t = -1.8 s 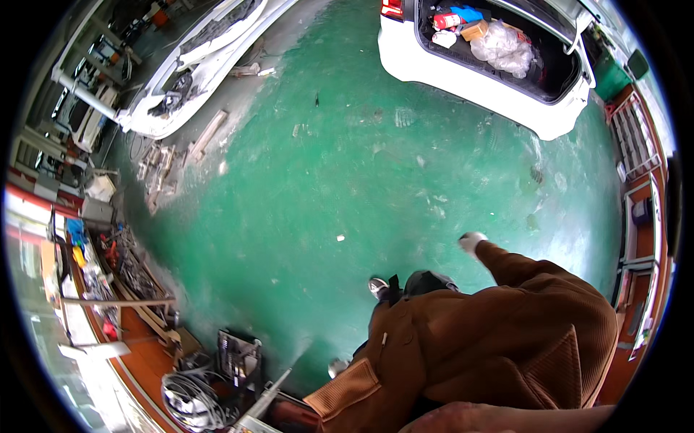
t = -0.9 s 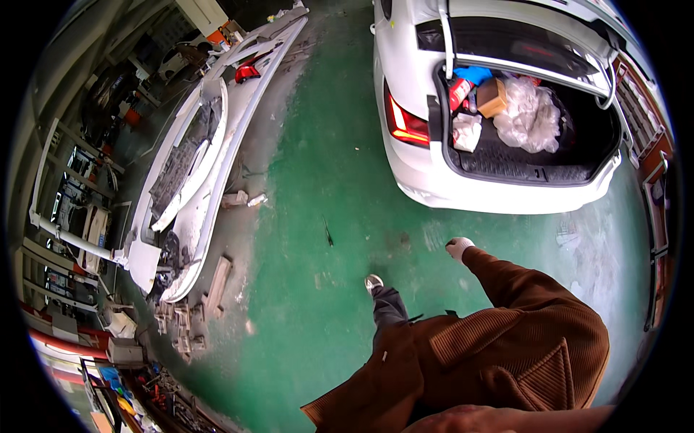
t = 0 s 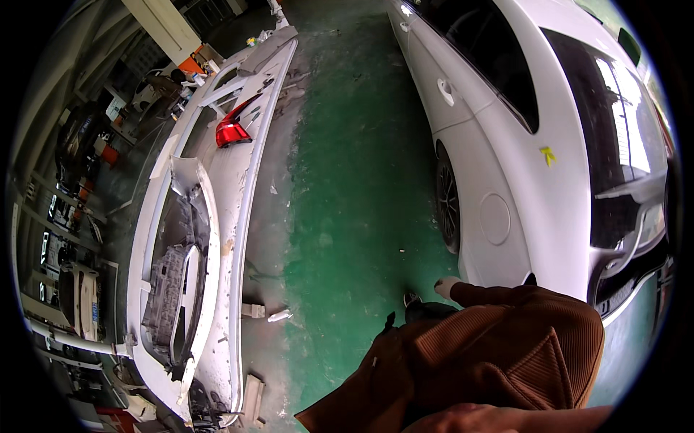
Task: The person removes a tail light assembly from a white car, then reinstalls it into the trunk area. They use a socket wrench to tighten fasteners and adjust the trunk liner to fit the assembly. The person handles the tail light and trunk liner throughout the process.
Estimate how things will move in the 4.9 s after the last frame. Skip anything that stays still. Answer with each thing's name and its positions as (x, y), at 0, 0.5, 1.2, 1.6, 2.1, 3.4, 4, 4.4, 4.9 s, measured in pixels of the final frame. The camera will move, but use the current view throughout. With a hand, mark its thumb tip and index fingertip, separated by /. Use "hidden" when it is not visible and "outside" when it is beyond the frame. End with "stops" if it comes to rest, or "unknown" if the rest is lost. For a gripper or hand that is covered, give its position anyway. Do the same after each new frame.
ratchet socket wrench with black handle: hidden hidden (263, 87) (263, 87) (263, 87) (280, 66) (315, 91) (300, 66) (313, 100)
left hand: (347, 363)/(341, 357) (308, 255)/(308, 254) (286, 190)/(287, 191) (283, 164)/(284, 167) (245, 98)/(246, 100) (265, 91)/(269, 91) (280, 90)/(281, 89) (310, 59)/(312, 61) (323, 91)/(325, 96)
right hand: (433, 291)/(437, 291) (411, 202)/(415, 207) (370, 134)/(372, 136) (324, 95)/(327, 99) (285, 86)/(288, 88) (277, 61)/(276, 64) (314, 80)/(315, 83) (299, 63)/(305, 65) (314, 94)/(325, 101)

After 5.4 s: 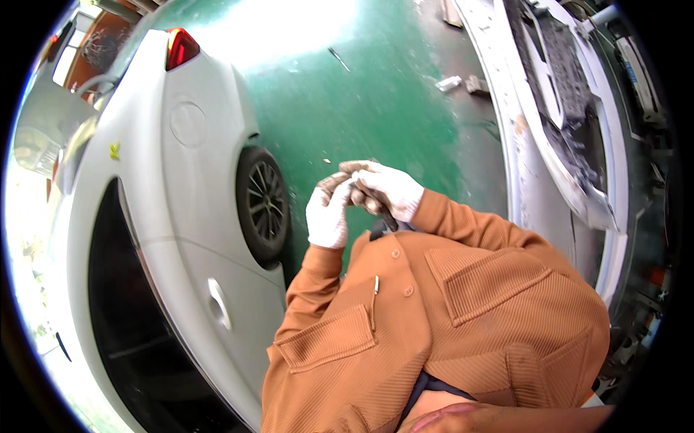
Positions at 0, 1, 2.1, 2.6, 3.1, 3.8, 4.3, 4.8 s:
ratchet socket wrench with black handle: (380, 210) outside (164, 16) (153, 66) (149, 64) stops
black quilted trunk side liner: hidden hidden (130, 53) (134, 67) (136, 79) (127, 80) stops
left hand: (345, 184)/(343, 175) outside (157, 31)/(156, 34) (148, 53)/(139, 64) (146, 75)/(141, 86) (148, 76)/(149, 84) stops
right hand: (362, 171)/(346, 169) outside (152, 30)/(156, 32) (166, 55)/(161, 69) (158, 85)/(159, 91) (138, 75)/(145, 73) (144, 75)/(151, 79) (142, 73)/(147, 79)

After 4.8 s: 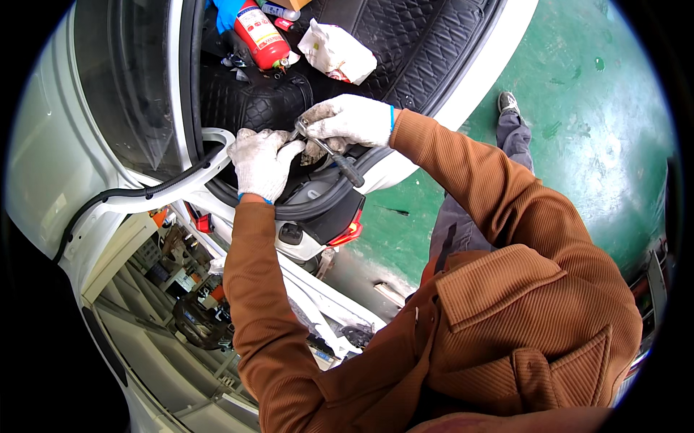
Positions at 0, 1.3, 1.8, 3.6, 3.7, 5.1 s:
ratchet socket wrench with black handle: (330, 153) hidden (280, 157) hidden hidden (305, 189)
black quilted trunk side liner: (269, 113) (271, 106) (282, 91) (277, 99) stops
left hand: (299, 144)/(286, 135) (302, 118)/(285, 122) (270, 89)/(257, 91) (272, 93)/(262, 97) stops
right hand: (309, 130)/(299, 130) (281, 188)/(280, 180) (285, 163)/(280, 159) (290, 180)/(287, 178) (291, 179)/(288, 177) (301, 174)/(298, 174)

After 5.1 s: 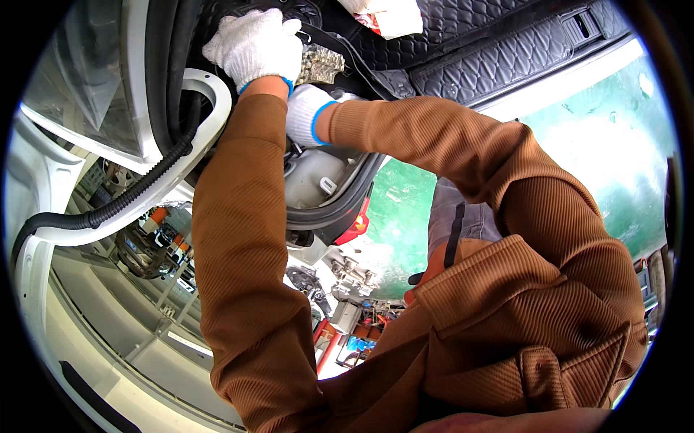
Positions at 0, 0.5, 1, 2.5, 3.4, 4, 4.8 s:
ratchet socket wrench with black handle: (295, 147) (295, 135) (294, 135) (466, 88) (296, 138) (297, 145) (320, 109)
black quilted trunk side liner: (309, 41) (313, 36) (313, 38) (325, 40) (307, 47) (314, 46) (322, 37)
right hand: (295, 129)/(288, 125) (297, 121)/(296, 117) (297, 129)/(285, 122) (444, 72)/(436, 74) (306, 126)/(295, 115) (297, 129)/(288, 127) (333, 115)/(320, 97)

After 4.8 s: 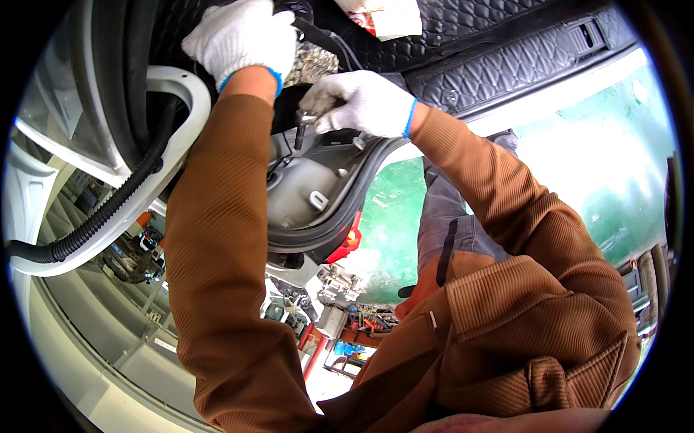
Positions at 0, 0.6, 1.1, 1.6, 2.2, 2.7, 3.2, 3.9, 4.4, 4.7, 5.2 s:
ratchet socket wrench with black handle: (305, 121) (316, 24) (316, 13) (319, 13) (357, 15) (283, 135) (280, 133) (277, 147) (276, 149) (282, 153) (286, 116)
left hand: (278, 15)/(255, 14) (300, 37)/(286, 18) (298, 28)/(283, 22) (298, 29)/(282, 24) (308, 23)/(290, 6) (293, 26)/(282, 18) (295, 24)/(283, 15) stops
right hand: (319, 128)/(305, 107) (328, 41)/(327, 16) (330, 27)/(322, 4) (330, 17)/(321, 10) (385, 49)/(371, 24) (303, 129)/(289, 120) (303, 121)/(287, 122) (279, 133)/(273, 127) (286, 150)/(270, 144) (272, 159)/(259, 142) (271, 129)/(271, 133)

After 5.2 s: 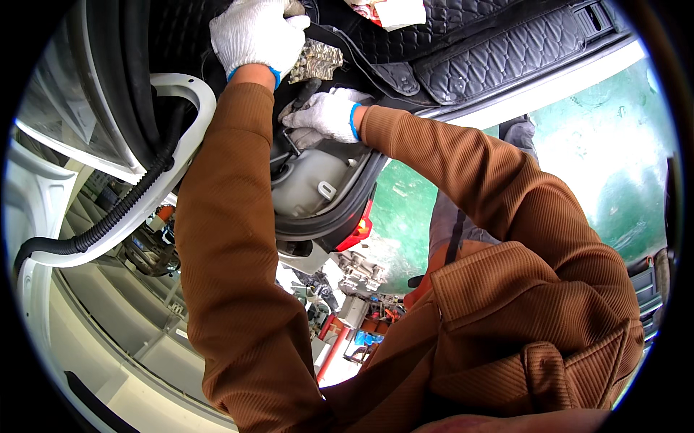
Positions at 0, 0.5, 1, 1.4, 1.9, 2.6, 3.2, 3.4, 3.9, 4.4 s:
ratchet socket wrench with black handle: (297, 108) (273, 144) (272, 128) (268, 132) (267, 123) (290, 108) (288, 111) (266, 117) (298, 97) (267, 139)
right hand: (283, 121)/(284, 125) (271, 144)/(270, 136) (264, 140)/(267, 133) (272, 140)/(273, 141) (263, 138)/(272, 132) (278, 124)/(281, 125) (273, 128)/(277, 132) (258, 135)/(270, 129) (273, 117)/(269, 121) (252, 165)/(246, 165)

